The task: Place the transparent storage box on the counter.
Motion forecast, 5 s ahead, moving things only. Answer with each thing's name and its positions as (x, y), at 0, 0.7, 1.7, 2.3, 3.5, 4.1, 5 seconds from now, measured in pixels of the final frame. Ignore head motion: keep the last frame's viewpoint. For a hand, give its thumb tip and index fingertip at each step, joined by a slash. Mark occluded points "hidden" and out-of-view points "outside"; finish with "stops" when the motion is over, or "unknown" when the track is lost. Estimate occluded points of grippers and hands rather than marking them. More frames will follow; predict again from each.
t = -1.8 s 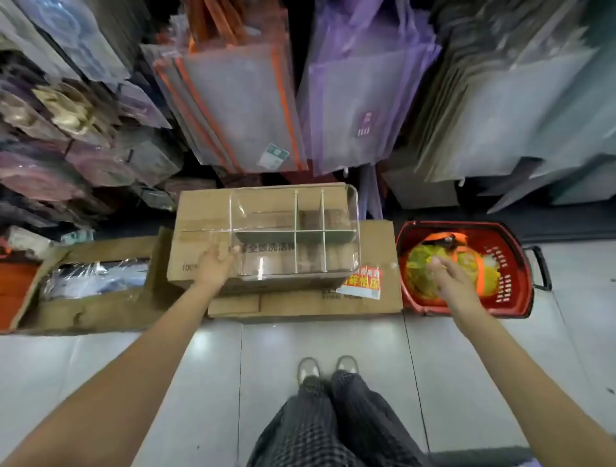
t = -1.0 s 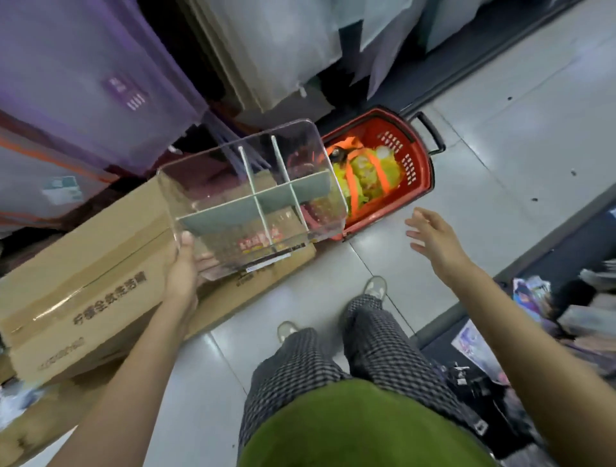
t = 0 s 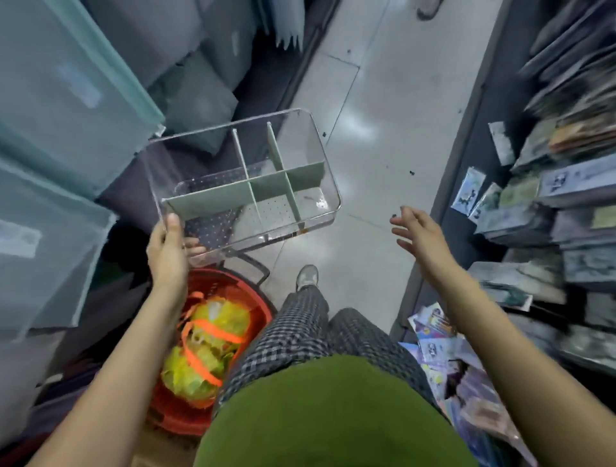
clear storage box with dividers: (243, 187) outside outside outside outside outside outside
left hand: (172, 215)/(181, 215) outside outside outside outside outside outside
right hand: (403, 209)/(396, 209) outside outside outside outside outside outside

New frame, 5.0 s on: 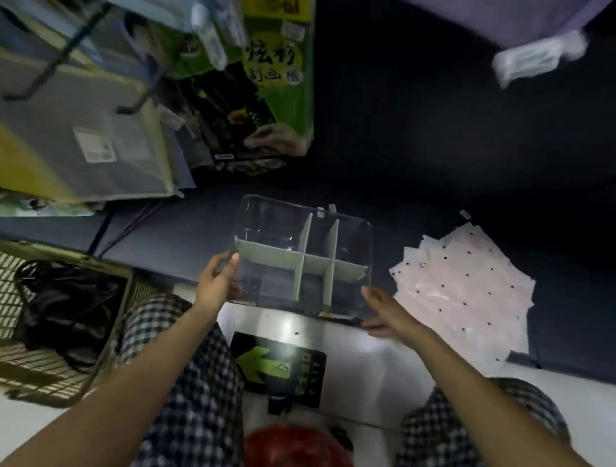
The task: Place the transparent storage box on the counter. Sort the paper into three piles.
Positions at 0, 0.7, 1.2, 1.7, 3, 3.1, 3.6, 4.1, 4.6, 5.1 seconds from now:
clear storage box with dividers: (300, 258) (287, 238) (268, 231) stops
pile of dotted bags: (465, 292) (465, 292) (465, 292) (493, 297) (553, 308) stops
large dotted bag: hidden hidden hidden hidden (447, 288) (429, 302) (374, 293) (379, 287) (373, 281) (371, 282)
left hand: (237, 256)/(234, 258) (252, 242)/(231, 239) (340, 293)/(332, 271) (371, 310)/(369, 287) (400, 298)/(396, 288) (392, 285)/(386, 280) (351, 284)/(355, 273) (392, 312)/(389, 286) (405, 304)/(392, 275) (403, 314)/(399, 296)
right hand: (362, 288)/(364, 287) (327, 271)/(330, 265) (407, 326)/(400, 306) (464, 326)/(466, 307) (435, 304)/(426, 297) (407, 326)/(395, 322) (468, 304)/(478, 287) (506, 302)/(518, 291) (500, 295)/(498, 301) (451, 312)/(448, 298)

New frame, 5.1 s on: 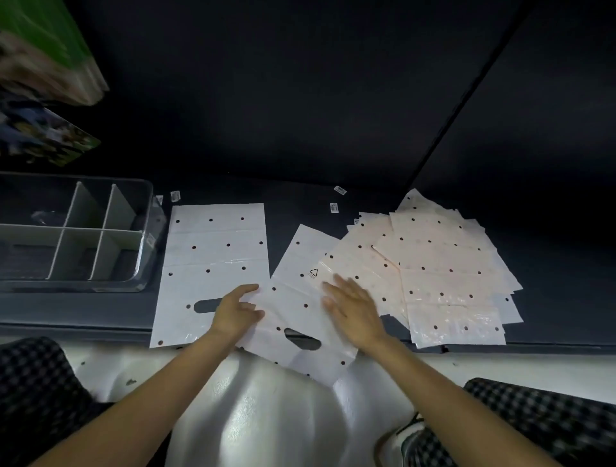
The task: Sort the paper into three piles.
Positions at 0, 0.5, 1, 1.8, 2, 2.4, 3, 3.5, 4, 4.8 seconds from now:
large dotted bag: (303, 306) (225, 275) (212, 266) (212, 266) (212, 266) (212, 266) (212, 266) (212, 266) (212, 266) hidden
small dotted bag: hidden hidden hidden (305, 291) (312, 319) (312, 289) (316, 273) stops
large dotted bag: hidden hidden hidden (462, 277) (462, 277) (462, 277) (462, 269) (378, 303) (257, 276) (198, 273)
left hand: (263, 312)/(259, 289) (167, 303)/(180, 281) (229, 306)/(231, 282) (300, 301)/(292, 286) (305, 301)/(311, 293) (290, 269)/(297, 242) (317, 315)/(320, 282) (342, 325)/(325, 273) (222, 260)/(218, 230) (229, 302)/(220, 338)
right hand: (326, 297)/(325, 281) (313, 287)/(316, 263) (307, 280)/(314, 254) (312, 301)/(307, 303) (312, 293)/(312, 272) (329, 259)/(326, 269) (449, 282)/(452, 284) (379, 262)/(372, 269) (304, 252)/(320, 241) (249, 265)/(255, 241)

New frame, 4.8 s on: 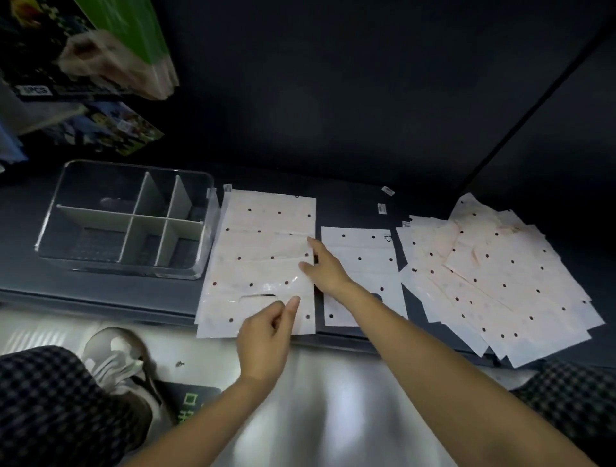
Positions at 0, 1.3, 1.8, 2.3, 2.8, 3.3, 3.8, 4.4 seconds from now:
large dotted bag: (260, 267) (268, 255) stops
small dotted bag: hidden (394, 282) (385, 262) (386, 264) (398, 272) (392, 264) stops
large dotted bag: hidden hidden hidden hidden hidden (494, 288) (421, 320) (307, 307)
left hand: (293, 297)/(281, 331) (355, 284)/(340, 254) (353, 293)/(351, 268) (355, 286)/(354, 268) (346, 298)/(351, 301) (349, 330)/(356, 298) (407, 343)/(399, 276) (285, 235)/(287, 219)
right hand: (302, 262)/(307, 238) (399, 290)/(394, 290) (398, 261)/(397, 246) (400, 270)/(394, 255) (420, 266)/(420, 253) (504, 298)/(500, 303) (420, 261)/(412, 249) (335, 248)/(329, 254)

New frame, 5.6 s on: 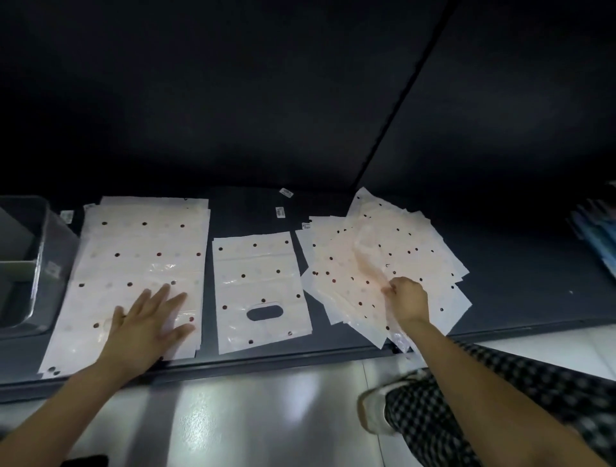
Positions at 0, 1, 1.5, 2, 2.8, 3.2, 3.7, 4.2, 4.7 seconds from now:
small dotted bag: (387, 279) (250, 294) (238, 284) (238, 284) (238, 284) (238, 284) (238, 284) hidden hidden
small dotted bag: hidden hidden (353, 271) (224, 327) (248, 349) (250, 355) (279, 345) (256, 296) (256, 293)
left hand: (197, 319)/(183, 289) (232, 303)/(242, 305) (233, 300)/(237, 304) (236, 304)/(232, 310) (240, 271)/(246, 284) (239, 282)/(236, 264) (217, 283)/(219, 270) (207, 298)/(215, 274) (231, 293)/(233, 280)
right hand: (385, 286)/(392, 299) (314, 293)/(295, 276) (362, 270)/(359, 269) (239, 362)/(237, 353) (257, 273)/(258, 283) (250, 282)/(251, 292) (255, 282)/(289, 287) (318, 265)/(327, 245) (367, 270)/(364, 273)

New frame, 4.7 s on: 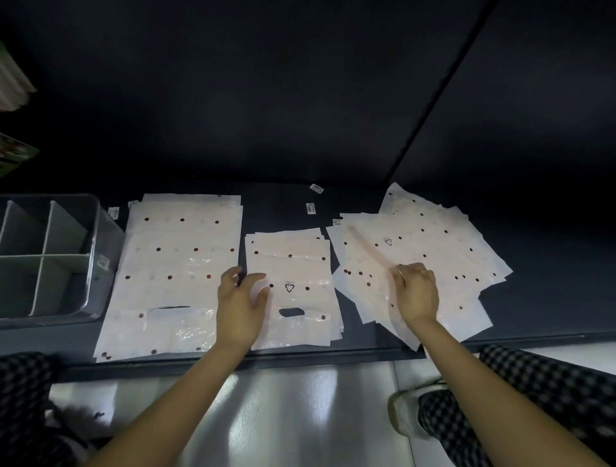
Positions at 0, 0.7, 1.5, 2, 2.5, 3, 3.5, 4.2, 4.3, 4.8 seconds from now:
large dotted bag: (395, 270) (219, 291) (169, 289) (169, 289) (169, 289) (169, 289) hidden hidden hidden hidden
small dotted bag: hidden hidden (308, 247) (282, 291) stops
large dotted bag: hidden hidden hidden hidden (400, 275) (256, 324) (197, 300) (185, 289) (180, 288) (169, 280)
left hand: (263, 288)/(265, 276) (173, 266)/(163, 251) (255, 296)/(243, 266) (262, 295)/(247, 259) (272, 314)/(266, 286) (243, 291)/(247, 270) (152, 236)/(153, 206) (202, 293)/(195, 268) (224, 303)/(215, 274) (217, 320)/(204, 276)
right hand: (400, 268)/(397, 271) (358, 274)/(374, 253) (338, 285)/(330, 274) (364, 283)/(383, 259) (399, 282)/(394, 283) (271, 307)/(269, 278) (253, 262)/(254, 272) (240, 288)/(244, 269) (239, 284)/(245, 269) (405, 291)/(410, 284)

